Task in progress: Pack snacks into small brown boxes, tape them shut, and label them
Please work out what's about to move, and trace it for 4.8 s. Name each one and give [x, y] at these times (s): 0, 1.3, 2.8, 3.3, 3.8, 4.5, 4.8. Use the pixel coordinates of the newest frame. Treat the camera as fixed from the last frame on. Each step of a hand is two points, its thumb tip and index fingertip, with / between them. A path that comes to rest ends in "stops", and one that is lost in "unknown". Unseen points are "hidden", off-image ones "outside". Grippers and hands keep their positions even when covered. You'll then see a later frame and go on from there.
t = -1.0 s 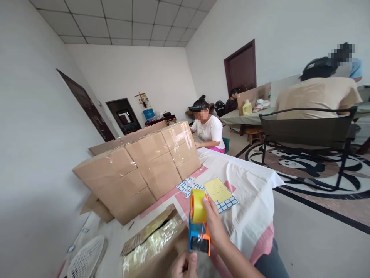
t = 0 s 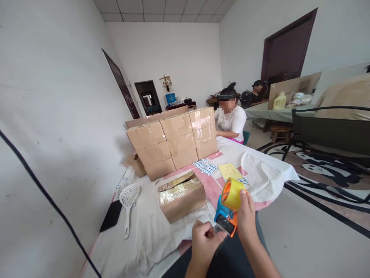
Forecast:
blue and orange tape dispenser with yellow roll: [229, 206] [232, 217] [267, 234] [225, 178] [214, 171] stops
strip of clear tape: hidden hidden hidden hidden hidden [187, 215] [190, 200]
left hand: [221, 232]/[212, 242] [224, 244]/[213, 259] unknown
right hand: [241, 189]/[236, 193] [244, 198]/[238, 197] [283, 208]/[268, 227] [224, 164]/[222, 168] [213, 167]/[214, 169] [186, 208]/[188, 213] [195, 180]/[196, 184]

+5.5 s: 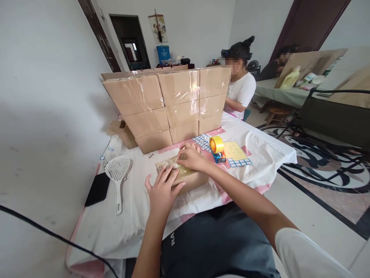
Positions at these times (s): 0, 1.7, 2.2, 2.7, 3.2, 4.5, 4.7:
yellow sheet with blue-bordered labels: [236, 154] [277, 157] [279, 175] [276, 175] [273, 177] [265, 172] [267, 169]
left hand: [182, 181]/[179, 171] [183, 181]/[187, 173] [245, 179]/[241, 158] [245, 182]/[240, 165] [240, 187]/[239, 174] [233, 172]/[235, 174] [245, 178]/[243, 171]
right hand: [177, 162]/[178, 161] [264, 162]/[257, 155] [255, 181]/[245, 175] [253, 182]/[248, 165] [262, 186]/[253, 170] [260, 181]/[256, 173] [257, 179]/[252, 172]

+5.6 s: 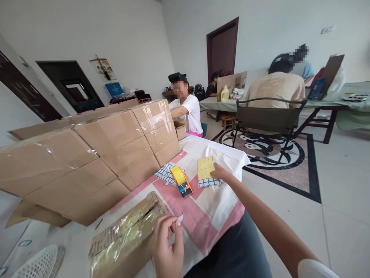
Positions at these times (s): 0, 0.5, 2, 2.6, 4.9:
small brown box with worn taped flaps: [127, 239] [127, 239] [142, 242] [139, 239] hidden
small white and blue label sticker: [180, 219] [184, 229] [177, 212] [175, 214] [171, 223]
left hand: [176, 225]/[179, 223] [183, 229]/[184, 236] [121, 233]/[114, 225] [124, 234]/[113, 225] unknown
right hand: [210, 174]/[209, 165] [191, 230]/[186, 223] [174, 209]/[181, 217] [173, 211]/[177, 222] [169, 218]/[175, 226]

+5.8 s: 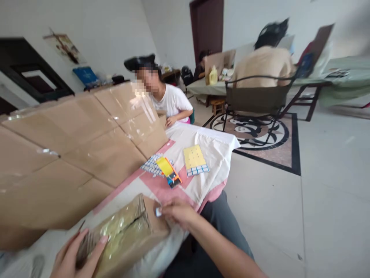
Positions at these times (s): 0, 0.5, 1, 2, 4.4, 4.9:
small brown box with worn taped flaps: hidden [118, 242] [117, 245] [131, 243] [180, 126] [180, 126]
small white and blue label sticker: [158, 212] [155, 217] [153, 220] [185, 224] hidden [183, 133]
right hand: [154, 212]/[163, 216] [153, 215]/[162, 218] [152, 215]/[159, 220] [192, 227]/[183, 192] unknown

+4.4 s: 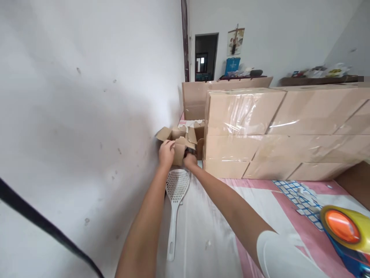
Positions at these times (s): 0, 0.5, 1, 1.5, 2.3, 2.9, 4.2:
small brown box with tabbed flaps: [178, 145] [180, 179] outside outside outside outside outside
green and white drink carton: hidden [280, 227] hidden outside outside outside hidden
left hand: [171, 149]/[176, 144] [171, 227]/[176, 219] outside outside outside outside outside

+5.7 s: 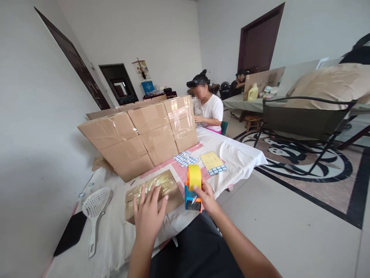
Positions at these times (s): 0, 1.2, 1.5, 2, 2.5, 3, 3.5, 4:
blue and orange tape dispenser with yellow roll: [194, 188] [195, 200] [190, 196] [192, 190] [214, 186] [193, 170] [185, 176] [185, 176]
strip of clear tape: hidden hidden hidden hidden hidden outside [150, 264] [143, 216]
left hand: [166, 198]/[163, 187] [190, 211]/[194, 217] [191, 216]/[194, 222] [194, 223]/[193, 235] outside outside/[127, 259] [156, 255]/[135, 236] [138, 247]/[126, 237]
right hand: [193, 185]/[191, 179] [200, 198]/[189, 198] [198, 193]/[191, 198] [202, 177]/[194, 180] [232, 174]/[214, 174] [198, 169]/[201, 165] [155, 267]/[148, 255] [139, 195]/[146, 199]

